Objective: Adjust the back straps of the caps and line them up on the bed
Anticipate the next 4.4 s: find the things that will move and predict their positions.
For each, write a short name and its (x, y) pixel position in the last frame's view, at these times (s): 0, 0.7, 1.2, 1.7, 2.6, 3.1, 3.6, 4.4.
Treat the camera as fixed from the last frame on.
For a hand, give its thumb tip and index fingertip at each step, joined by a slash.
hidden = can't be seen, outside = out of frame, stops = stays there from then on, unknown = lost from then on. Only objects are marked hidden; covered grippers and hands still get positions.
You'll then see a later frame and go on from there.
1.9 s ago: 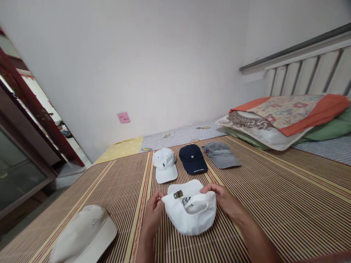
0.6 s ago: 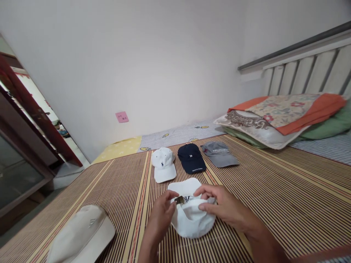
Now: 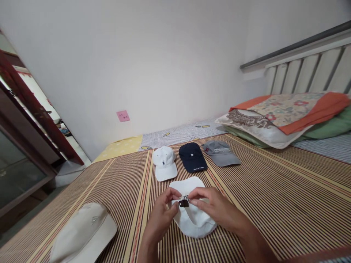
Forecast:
white CK baseball cap: (194, 210) (194, 211) (194, 211) (193, 209) (194, 212) (194, 215) (196, 215) (195, 219)
left hand: (180, 203)/(180, 198) (184, 201)/(185, 196) (189, 202)/(187, 207) (183, 197)/(183, 204) (179, 195)/(180, 197) (184, 199)/(181, 206) (176, 198)/(178, 206) (179, 202)/(181, 209)
right hand: (192, 201)/(187, 203) (193, 207)/(182, 201) (194, 208)/(183, 202) (207, 216)/(199, 209) (196, 198)/(192, 184) (201, 185)/(198, 180) (210, 177)/(206, 175) (187, 201)/(187, 204)

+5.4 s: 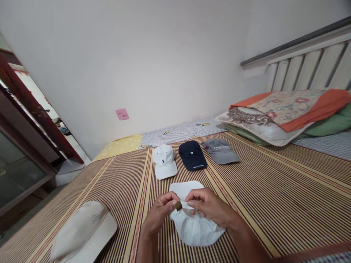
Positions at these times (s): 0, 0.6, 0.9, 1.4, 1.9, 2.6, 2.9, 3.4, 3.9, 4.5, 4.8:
left hand: (178, 200)/(177, 208) (181, 203)/(180, 211) (184, 204)/(180, 212) (184, 203)/(179, 212) (188, 204)/(181, 214) (189, 213)/(187, 212) (187, 212)/(185, 207) (189, 217)/(180, 209) (191, 220)/(187, 210) stops
right hand: (186, 203)/(185, 207) (188, 206)/(186, 210) (187, 207)/(186, 207) (201, 213)/(199, 216) (196, 213)/(195, 218) (198, 206)/(194, 210) (199, 214)/(192, 205) (196, 215)/(189, 208) (201, 210)/(197, 209) (199, 209)/(195, 207) (199, 208)/(195, 207)

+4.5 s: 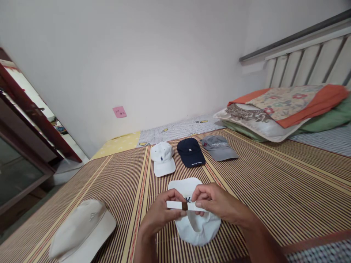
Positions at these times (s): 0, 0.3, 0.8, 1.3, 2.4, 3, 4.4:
white CK baseball cap: (195, 216) (194, 216) (194, 216) (194, 217) (193, 214) (194, 211) (197, 223)
left hand: (190, 215)/(183, 206) (189, 216)/(184, 206) (186, 212)/(184, 204) (186, 212)/(186, 204) (183, 205)/(181, 211) (179, 201)/(175, 210) (170, 205)/(167, 213)
right hand: (197, 206)/(193, 204) (197, 205)/(192, 203) (195, 204)/(191, 204) (194, 205)/(191, 204) (200, 208)/(198, 203) (224, 162)/(220, 162) (211, 196)/(205, 196)

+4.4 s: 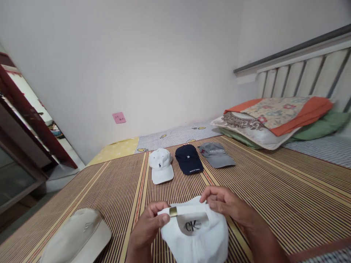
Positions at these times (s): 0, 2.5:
white CK baseball cap: (195, 232) (177, 218)
right hand: (210, 204)/(204, 204) (192, 185)/(188, 183)

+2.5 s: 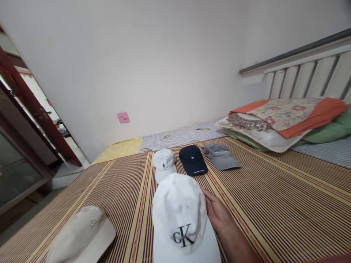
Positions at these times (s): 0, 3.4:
white CK baseball cap: (182, 219) (196, 200)
right hand: (197, 187)/(193, 184) (215, 177)/(196, 173)

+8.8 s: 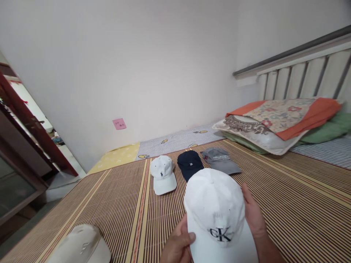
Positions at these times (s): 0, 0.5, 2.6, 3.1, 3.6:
white CK baseball cap: (217, 217) (203, 210) (163, 196) (163, 197) (174, 198)
left hand: (195, 236)/(197, 210) (185, 221)/(184, 202) (153, 213)/(148, 197) (154, 212)/(148, 195) (161, 211)/(158, 196)
right hand: (235, 182)/(216, 177) (216, 188)/(200, 186) (231, 170)/(229, 168) (201, 179)/(202, 181) unknown

